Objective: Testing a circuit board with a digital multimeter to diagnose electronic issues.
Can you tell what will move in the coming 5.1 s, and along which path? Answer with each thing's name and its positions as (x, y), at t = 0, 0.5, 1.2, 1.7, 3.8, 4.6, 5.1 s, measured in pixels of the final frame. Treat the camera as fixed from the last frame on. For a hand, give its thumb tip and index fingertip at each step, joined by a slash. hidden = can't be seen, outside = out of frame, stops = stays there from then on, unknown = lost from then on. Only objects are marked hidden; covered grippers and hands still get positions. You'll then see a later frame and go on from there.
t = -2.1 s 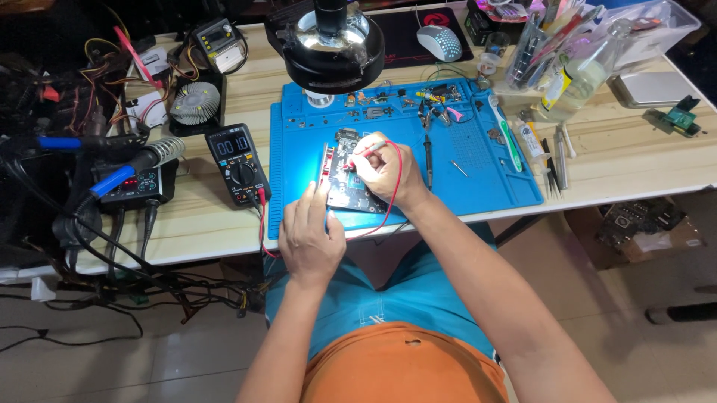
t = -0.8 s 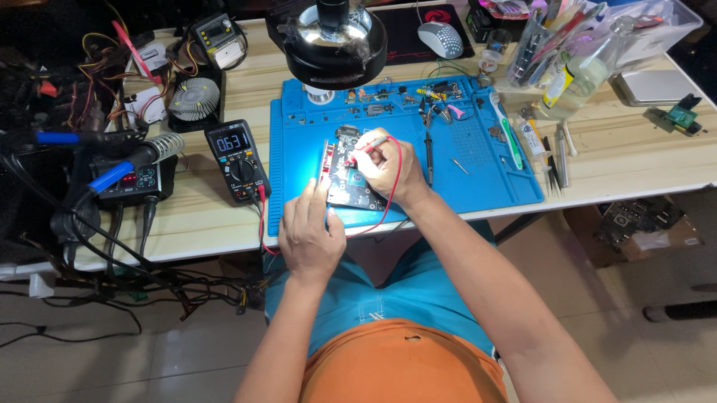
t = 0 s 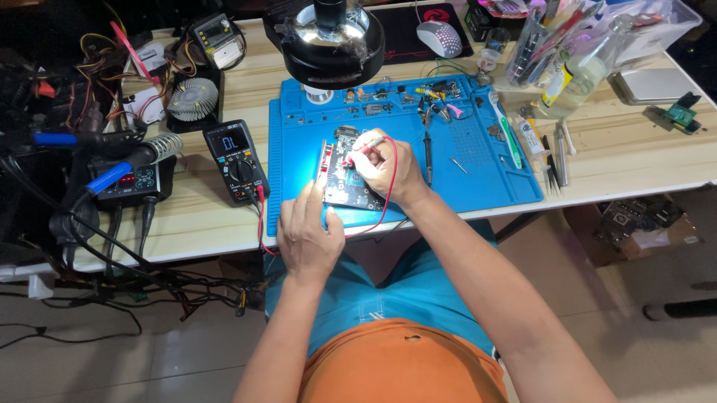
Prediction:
red multimeter probe: (364, 150) (365, 150) (365, 149) (365, 149) (319, 354) (316, 367) (325, 350)
left hand: (327, 212)/(322, 180) (327, 212)/(321, 180) (327, 211)/(319, 181) (328, 210)/(320, 182) (347, 293)/(379, 311) (361, 313)/(360, 309) (370, 290)/(353, 297)
right hand: (355, 156)/(358, 155) (354, 156)/(357, 154) (355, 156)/(358, 154) (355, 155)/(358, 153) (407, 340)/(400, 319) (318, 373)/(300, 377) (328, 360)/(310, 361)

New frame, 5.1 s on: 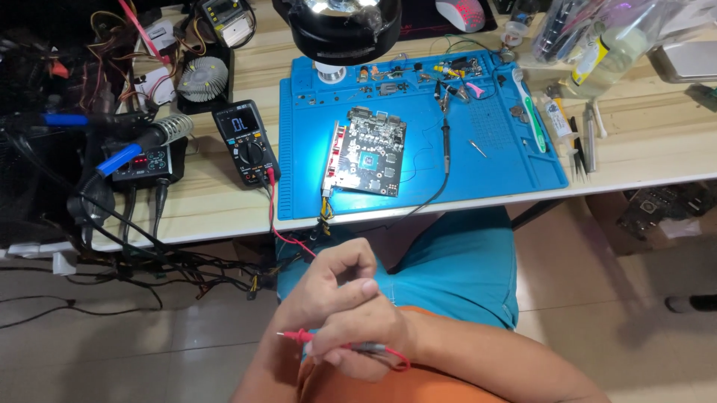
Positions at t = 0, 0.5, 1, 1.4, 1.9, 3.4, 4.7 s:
red multimeter probe: (330, 340) (330, 340) (332, 335) (337, 329) (338, 334) (454, 167) (401, 156)
left hand: (377, 281)/(360, 287) (360, 278)/(350, 290) (356, 276)/(351, 288) (361, 275)/(360, 280) (368, 277)/(362, 286) (338, 171)/(331, 160) (323, 177)/(330, 162)
right hand: (333, 351)/(315, 351) (330, 349)/(313, 351) (330, 343)/(312, 342) (336, 338)/(317, 338) (334, 345)/(316, 345) (441, 161)/(438, 155) (392, 152)/(390, 156)

